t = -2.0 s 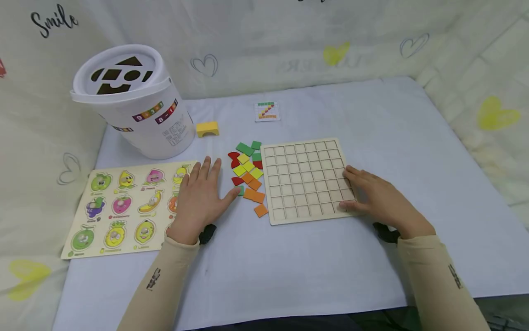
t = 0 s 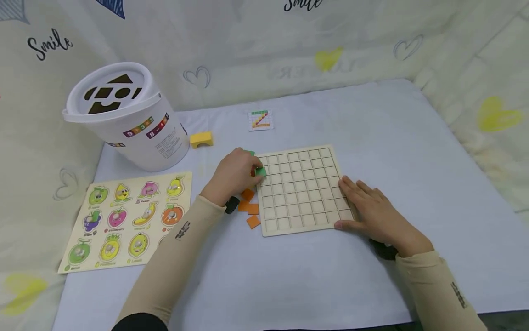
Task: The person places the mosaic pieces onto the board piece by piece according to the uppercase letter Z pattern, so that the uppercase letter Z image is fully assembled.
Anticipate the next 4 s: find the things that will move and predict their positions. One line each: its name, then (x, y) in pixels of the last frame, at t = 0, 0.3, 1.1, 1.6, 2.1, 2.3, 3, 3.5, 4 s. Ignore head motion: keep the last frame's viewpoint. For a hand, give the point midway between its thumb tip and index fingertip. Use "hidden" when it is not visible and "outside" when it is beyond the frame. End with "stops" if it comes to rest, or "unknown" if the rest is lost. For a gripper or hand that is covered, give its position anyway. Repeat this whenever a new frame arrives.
green square tile: (260, 172) (270, 160) stops
green square tile: hidden hidden hidden (233, 158) (233, 156) (234, 156) (259, 155) (283, 158) (284, 160)
left hand: (268, 174) (278, 164) (258, 157) (241, 159) (243, 160) (243, 160) (269, 158) (292, 160) (287, 157)

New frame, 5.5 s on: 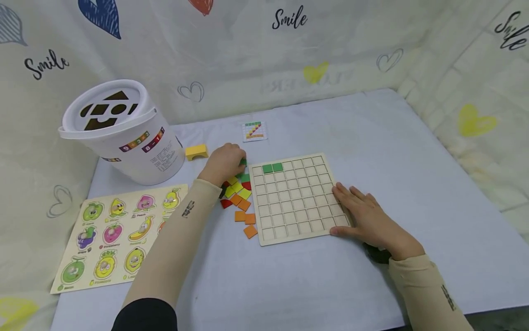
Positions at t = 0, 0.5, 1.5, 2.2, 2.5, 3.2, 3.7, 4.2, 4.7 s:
green square tile: (244, 162) (257, 161) (287, 164) stops
green square tile: (237, 171) (237, 171) (237, 171) (238, 169) (238, 168) (229, 168) (231, 169) (255, 164) (288, 160)
left hand: (251, 166) (267, 163) (297, 169) (265, 165) (254, 170) (243, 172) (240, 172) (264, 165) (295, 163)

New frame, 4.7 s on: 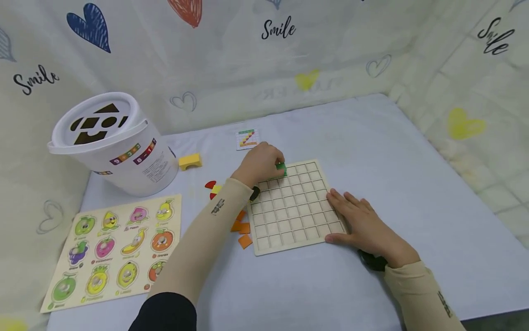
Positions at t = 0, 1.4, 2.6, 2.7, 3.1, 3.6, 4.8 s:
green square tile: (238, 185) (238, 185) (238, 185) (238, 185) (237, 183) (237, 181) (251, 172)
left hand: (288, 170) (275, 169) (248, 184) (248, 184) (246, 183) (246, 182) (259, 174)

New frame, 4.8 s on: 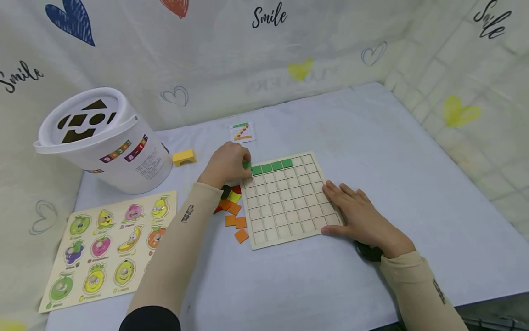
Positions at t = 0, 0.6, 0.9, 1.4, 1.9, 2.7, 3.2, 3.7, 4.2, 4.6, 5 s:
green square tile: (247, 165) (287, 159) (297, 159) stops
red quarter-circle tile: (205, 180) (205, 180) (205, 180) (205, 180) hidden hidden (205, 178) (209, 177) (214, 173) (218, 169) (222, 168)
left hand: (255, 168) (294, 160) (304, 164) (307, 163) (278, 158) (219, 176) (212, 178) (217, 177) (223, 174) (229, 170) (233, 170)

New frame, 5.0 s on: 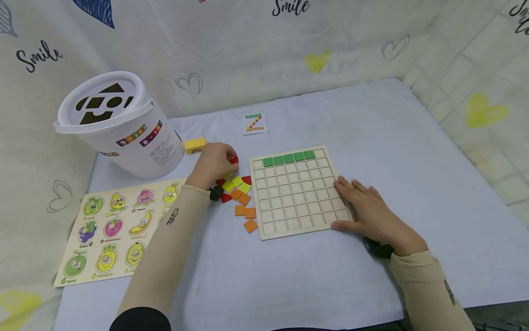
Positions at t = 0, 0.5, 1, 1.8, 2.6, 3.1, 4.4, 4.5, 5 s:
red quarter-circle tile: (234, 160) (280, 162) (310, 164) stops
yellow square tile: (225, 174) (225, 174) (225, 174) (225, 174) (226, 174) (227, 173) (273, 163) (280, 163) (303, 165)
left hand: (245, 162) (289, 164) (320, 168) (323, 167) (272, 160) (239, 169) (281, 164) (288, 164) (304, 168)

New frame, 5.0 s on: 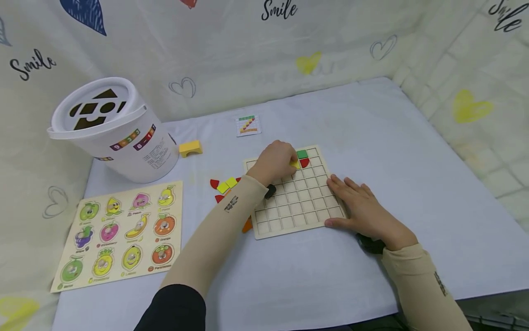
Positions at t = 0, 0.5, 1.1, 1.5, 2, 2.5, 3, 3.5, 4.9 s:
red quarter-circle tile: (214, 183) (214, 183) (211, 184) (210, 185) (207, 186) (210, 181) (215, 175) (257, 172) (297, 173)
left hand: (297, 167) (303, 166) (263, 166) (231, 178) (217, 185) (219, 182) (226, 177) (265, 174) (307, 177)

